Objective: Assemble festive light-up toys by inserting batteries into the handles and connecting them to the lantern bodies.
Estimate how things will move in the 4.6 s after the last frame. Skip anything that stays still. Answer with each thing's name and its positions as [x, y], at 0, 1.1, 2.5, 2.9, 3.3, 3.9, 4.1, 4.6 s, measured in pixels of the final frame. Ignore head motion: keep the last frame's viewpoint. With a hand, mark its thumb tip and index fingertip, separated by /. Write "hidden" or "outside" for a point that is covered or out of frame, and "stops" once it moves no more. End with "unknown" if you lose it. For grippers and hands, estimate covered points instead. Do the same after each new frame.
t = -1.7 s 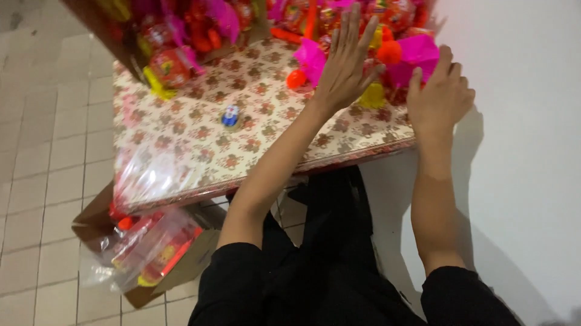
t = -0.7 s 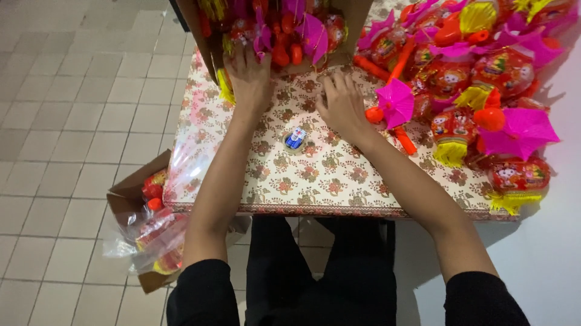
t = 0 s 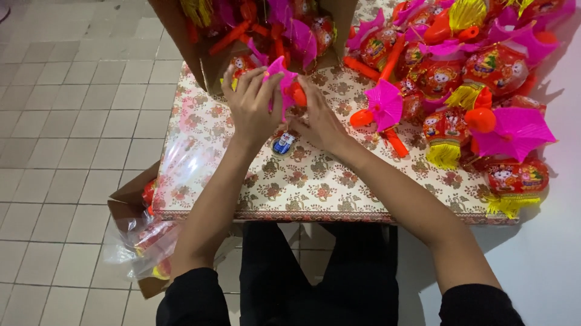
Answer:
red toy lantern with pink canopy and yellow tassel: [252, 80] [243, 84] [231, 112] stops
orange tube handle: hidden [315, 92] [327, 105] [321, 102] stops
left hand: [278, 84]/[283, 75] [268, 79]/[251, 55] [311, 109]/[308, 99] [313, 105]/[314, 94] [312, 104]/[313, 95] [313, 106]/[313, 95] [309, 102]/[308, 97] [310, 102]/[307, 103]
right hand: [286, 118]/[300, 77] [325, 91]/[321, 89] [314, 109]/[323, 98] [319, 100]/[319, 101] [321, 101]/[316, 91] [312, 106]/[315, 93] [314, 111]/[318, 90] [310, 109]/[313, 95]

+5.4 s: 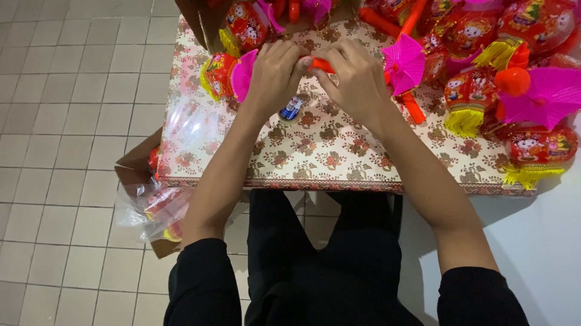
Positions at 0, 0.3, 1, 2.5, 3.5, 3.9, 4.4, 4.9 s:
orange tube handle: [325, 65] [329, 61] [293, 46] [291, 40] [313, 57] [312, 58] [314, 62] [316, 67]
bunch of blue and white batteries: [290, 109] [290, 109] [290, 109] [292, 110] [345, 43] [348, 42] [346, 49] [342, 61]
left hand: [309, 58]/[307, 61] [293, 45]/[298, 47] [304, 46]/[300, 42] [301, 47]/[296, 29] [321, 65]/[318, 38] [321, 67]/[317, 41] [322, 70]/[320, 45] [324, 75]/[324, 54]
right hand: [313, 68]/[317, 54] [318, 64]/[321, 40] [312, 106]/[317, 74] [294, 108]/[286, 105] [346, 36]/[346, 27] [354, 34]/[353, 21] [348, 38]/[348, 30] [339, 55]/[333, 50]

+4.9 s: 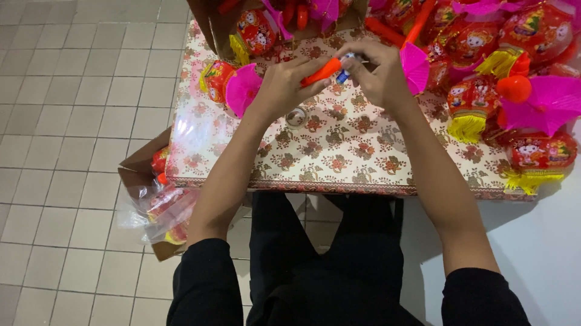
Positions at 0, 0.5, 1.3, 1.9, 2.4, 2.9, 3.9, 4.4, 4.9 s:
orange tube handle: [320, 72] [322, 70] [326, 78] [323, 80] [325, 84] [323, 70] [346, 64] [343, 63] [337, 62]
bunch of blue and white batteries: [347, 66] [360, 56] [354, 62] [362, 69] [366, 67] [344, 56] [352, 34] [324, 58] hidden
left hand: [328, 81]/[329, 60] [327, 79]/[327, 57] [331, 87]/[332, 66] [329, 88]/[332, 70] [329, 91]/[331, 73] [330, 78]/[332, 62] [322, 61]/[312, 37] [318, 72]/[309, 51] [322, 73]/[315, 53]
right hand: [343, 61]/[337, 56] [366, 35]/[369, 42] [353, 47]/[353, 50] [335, 63]/[337, 61] [346, 61]/[342, 50] [336, 58]/[335, 44] [355, 45]/[337, 31] [328, 65]/[328, 49] [328, 67]/[325, 53]

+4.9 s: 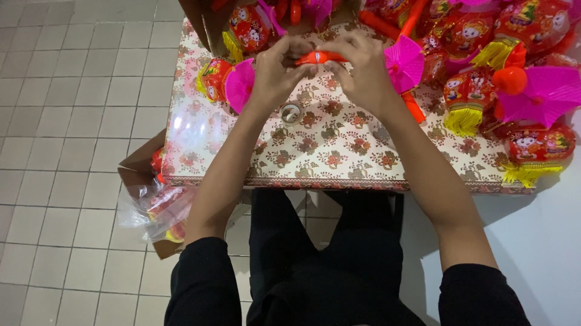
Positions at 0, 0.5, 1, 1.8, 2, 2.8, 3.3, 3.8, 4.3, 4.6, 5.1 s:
red toy lantern with pink canopy and yellow tassel: [220, 81] [220, 81] [220, 81] [220, 81] [220, 81] [220, 81] [220, 81] [220, 81] [220, 81] [246, 84] [259, 61]
orange tube handle: [334, 57] [323, 67] [326, 76] [339, 72] [341, 69] [332, 75] [331, 78] [326, 83] [335, 92] [342, 78] [340, 74]
left hand: [318, 69]/[311, 49] [315, 73]/[316, 60] [322, 80]/[326, 69] [311, 74]/[313, 63] [310, 73]/[313, 60] [317, 79]/[317, 70] [317, 81]/[318, 71] [320, 86]/[322, 77] [322, 87]/[321, 82] [254, 40]/[249, 35] [287, 85]/[264, 64]
right hand: [325, 63]/[321, 48] [318, 73]/[319, 61] [327, 69]/[333, 70] [330, 74]/[334, 60] [336, 68]/[340, 57] [324, 81]/[330, 70] [324, 82]/[326, 73] [329, 84]/[327, 84] [330, 81]/[324, 94] [341, 71]/[335, 75] [343, 67]/[335, 65]

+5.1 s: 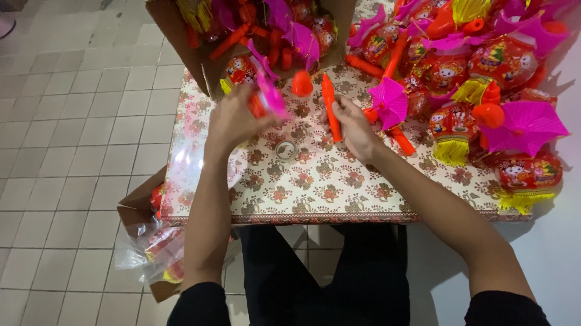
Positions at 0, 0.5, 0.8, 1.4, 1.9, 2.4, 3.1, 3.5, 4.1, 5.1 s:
red toy lantern with pink canopy and yellow tassel: [257, 102] [286, 108] [286, 105] [288, 109] [274, 99] [265, 92] [237, 104] stops
orange tube handle: [331, 110] [333, 107] [334, 101] [332, 104] [331, 101] [323, 106] [315, 121] stops
left hand: [283, 123]/[261, 105] [275, 98]/[280, 80] [271, 98]/[272, 86] [274, 97]/[276, 82] [293, 115]/[278, 85] [276, 107]/[265, 71] [314, 126]/[308, 112] [315, 126]/[306, 116] [315, 121]/[306, 114] [315, 120]/[304, 119]
right hand: [333, 105]/[327, 103] [333, 108]/[322, 106] [340, 102]/[324, 107] [337, 107]/[323, 109] [324, 112]/[324, 98] [331, 109]/[317, 107] [320, 122]/[328, 130] [318, 123]/[319, 122] [319, 126]/[319, 113] [318, 129]/[314, 114]

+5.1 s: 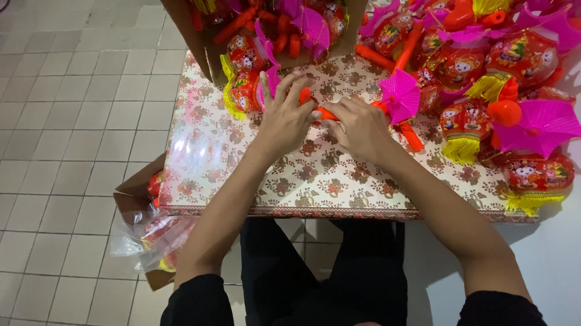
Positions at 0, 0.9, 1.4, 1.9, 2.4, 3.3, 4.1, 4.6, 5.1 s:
orange tube handle: [329, 113] [326, 111] [330, 115] [330, 114] [330, 115] [315, 135] [315, 132] [325, 131] [328, 120]
left hand: [325, 113]/[312, 112] [326, 113]/[314, 111] [323, 109]/[312, 114] [321, 107]/[311, 113] [320, 105]/[310, 115] [293, 92]/[297, 97] [293, 95]/[298, 102] [293, 96]/[295, 105] [297, 98]/[296, 104]
right hand: [327, 123]/[324, 107] [324, 115]/[321, 109] [326, 122]/[331, 112] [326, 122]/[325, 108] [320, 122]/[326, 107] [313, 138]/[309, 135] [323, 143]/[319, 136] [297, 143]/[292, 144] [302, 143]/[304, 138]

